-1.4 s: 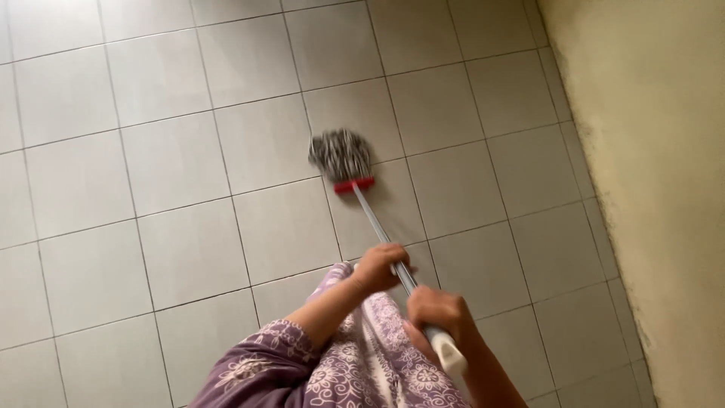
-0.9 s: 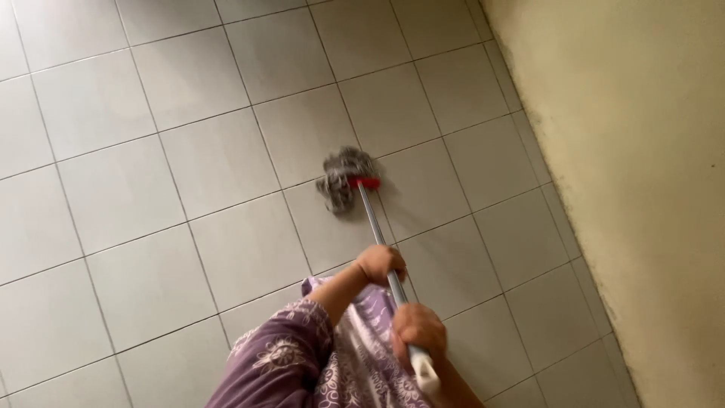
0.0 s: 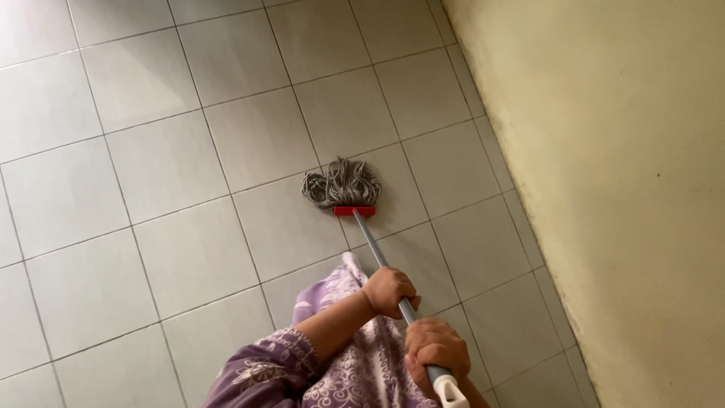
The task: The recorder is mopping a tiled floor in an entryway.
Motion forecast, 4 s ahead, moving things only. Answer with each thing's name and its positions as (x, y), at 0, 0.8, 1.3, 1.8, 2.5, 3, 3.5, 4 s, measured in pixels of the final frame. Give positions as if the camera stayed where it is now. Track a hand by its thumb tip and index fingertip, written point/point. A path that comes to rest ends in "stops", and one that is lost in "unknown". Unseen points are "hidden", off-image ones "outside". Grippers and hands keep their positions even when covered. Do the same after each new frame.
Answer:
string mop with red head and gray handle: (378, 256) (370, 185) (425, 269) (386, 173) (476, 222) (471, 143) (545, 223) (520, 122)
left hand: (417, 296)/(404, 302) (386, 239)/(388, 226) (461, 289)/(441, 300) (394, 220)/(397, 202) (496, 262)/(487, 257) (473, 200)/(479, 189) (548, 263)/(536, 265) (504, 176)/(514, 161)
right hand: (404, 359)/(422, 368) (393, 269)/(403, 276) (517, 363)/(541, 369) (408, 257)/(418, 262) (565, 307)/(575, 317) (504, 212)/(510, 218) (647, 306)/(659, 314) (545, 178)/(559, 176)

